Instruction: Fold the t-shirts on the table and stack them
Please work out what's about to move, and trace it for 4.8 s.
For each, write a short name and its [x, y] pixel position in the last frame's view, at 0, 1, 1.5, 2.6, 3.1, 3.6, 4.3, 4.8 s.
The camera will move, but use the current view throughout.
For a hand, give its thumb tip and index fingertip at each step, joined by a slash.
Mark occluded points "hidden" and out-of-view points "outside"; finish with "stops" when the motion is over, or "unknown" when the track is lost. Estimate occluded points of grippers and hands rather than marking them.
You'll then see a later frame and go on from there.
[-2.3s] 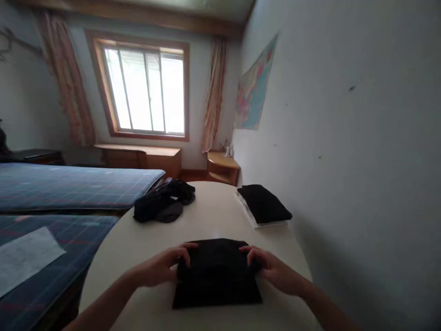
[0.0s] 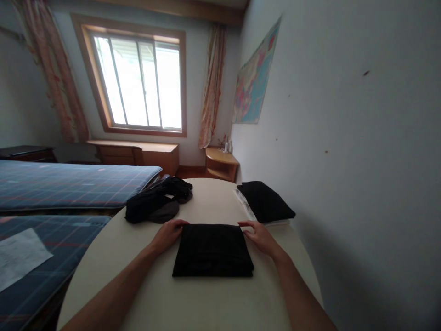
plain black folded t-shirt: [213, 249] [213, 249] [211, 251] [217, 281] [227, 262] [249, 210] [265, 200] [266, 200]
left hand: [183, 227]/[189, 225] [182, 227]/[189, 226] [211, 248]/[213, 229] [197, 234]/[201, 221] [195, 227]/[197, 218] [197, 235]/[196, 222] [197, 235]/[197, 222] [195, 231]/[195, 219]
right hand: [245, 230]/[238, 223] [242, 228]/[235, 226] [210, 246]/[212, 227] [215, 248]/[224, 247] [229, 232]/[227, 227] [246, 191]/[246, 186] [255, 189]/[260, 185] [229, 210]/[233, 203]

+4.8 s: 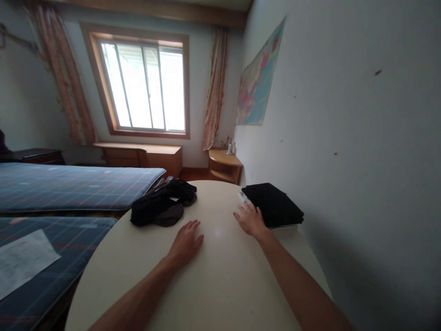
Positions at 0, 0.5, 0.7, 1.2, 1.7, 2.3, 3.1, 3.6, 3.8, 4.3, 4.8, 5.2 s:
black t-shirt with LIFE print: [161, 200] [161, 200] [161, 200] [163, 200] [165, 201] [182, 227] [208, 255] [213, 260] [212, 261] [209, 266] [216, 280] [218, 286]
left hand: [200, 235]/[200, 222] [162, 214]/[158, 208] [166, 212]/[162, 200] [178, 216]/[171, 200] [169, 211]/[173, 208] [182, 223]/[181, 213] [194, 221]/[195, 222] [204, 235]/[205, 218] [203, 233]/[205, 226] [186, 225]/[188, 226] [185, 215]/[184, 215] [192, 262]/[205, 233]
right hand: [235, 213]/[238, 207] [228, 234]/[229, 225] stops

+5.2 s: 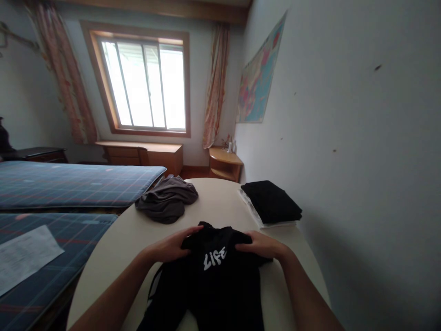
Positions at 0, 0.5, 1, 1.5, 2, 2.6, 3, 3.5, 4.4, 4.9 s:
black t-shirt with LIFE print: [215, 279] [220, 262] [220, 262] [223, 259] [219, 258] [221, 260] [223, 260] [222, 251] [218, 245] [224, 241]
left hand: [190, 256]/[204, 228] [186, 223]/[179, 205] [177, 222]/[180, 224] [184, 241]/[183, 211] [177, 215]/[181, 200] [180, 241]/[173, 226] [179, 224]/[183, 219] [183, 229]/[171, 211] [179, 238]/[189, 210] [184, 217]/[180, 207]
right hand: [236, 248]/[235, 247] [246, 215]/[247, 207] [241, 229]/[241, 228] [249, 216]/[249, 211] [235, 242]/[233, 229] [245, 221]/[245, 213] [244, 226]/[239, 223] [240, 226]/[243, 215] [212, 263]/[217, 251] [238, 225]/[236, 226]

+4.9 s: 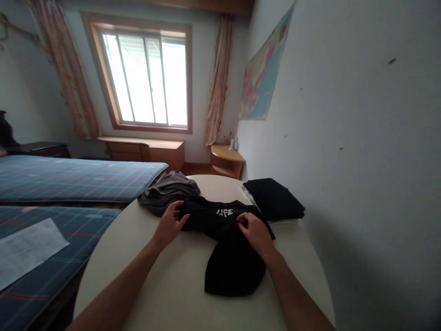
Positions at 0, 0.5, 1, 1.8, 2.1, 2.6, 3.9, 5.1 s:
black t-shirt with LIFE print: [226, 237] [221, 235] [223, 223] [218, 229] stops
left hand: [187, 213]/[182, 203] [193, 230]/[182, 211] [181, 207]/[178, 200] [193, 231]/[184, 209] [186, 211]/[186, 208] [184, 220]/[179, 198] [171, 212]/[175, 199] [167, 201]/[165, 200]
right hand: [240, 222]/[238, 222] [218, 244]/[218, 231] [244, 213]/[239, 209] [229, 234]/[226, 223] [231, 236]/[230, 228] [240, 217]/[238, 218] [246, 228]/[243, 221] [270, 209]/[268, 207]

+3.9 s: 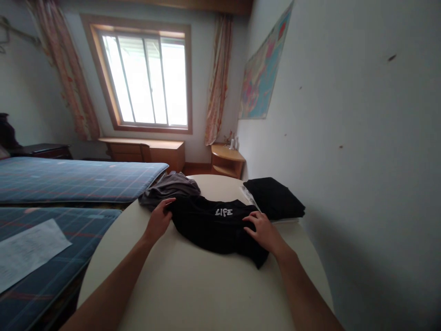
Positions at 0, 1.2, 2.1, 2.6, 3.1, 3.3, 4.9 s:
black t-shirt with LIFE print: [218, 227] [220, 225] [219, 220] [221, 215] [223, 214] [223, 259] [218, 263]
left hand: [171, 212]/[175, 199] [167, 201]/[166, 200] [156, 199]/[156, 198] [159, 188]/[159, 186] [164, 173]/[165, 174] [162, 263]/[164, 261] [196, 209]/[193, 206]
right hand: [246, 228]/[243, 221] [270, 208]/[268, 206] [271, 203]/[271, 200] [286, 196]/[280, 193] [307, 181]/[298, 180] [310, 253]/[306, 257] [216, 317]/[202, 302]

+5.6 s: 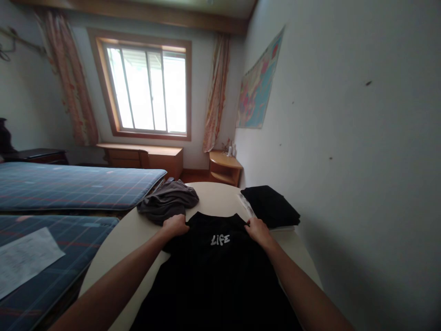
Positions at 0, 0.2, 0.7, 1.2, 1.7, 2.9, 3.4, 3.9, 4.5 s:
black t-shirt with LIFE print: [217, 276] [216, 274] [211, 250] [205, 258] [202, 258] [199, 258] [197, 259] stops
left hand: [187, 227]/[185, 224] [184, 219]/[184, 217] [176, 189]/[182, 184] [173, 201]/[174, 195] [170, 203]/[166, 190] [208, 230]/[205, 218] [227, 248]/[235, 232] [231, 269]/[235, 267] [233, 262]/[243, 257]
right hand: [247, 226]/[246, 226] [247, 217]/[248, 217] [243, 188]/[241, 187] [226, 222]/[230, 214] [230, 224]/[230, 216] [236, 224]/[234, 227] [253, 226]/[254, 231] [262, 216]/[261, 213] [252, 230]/[254, 223]

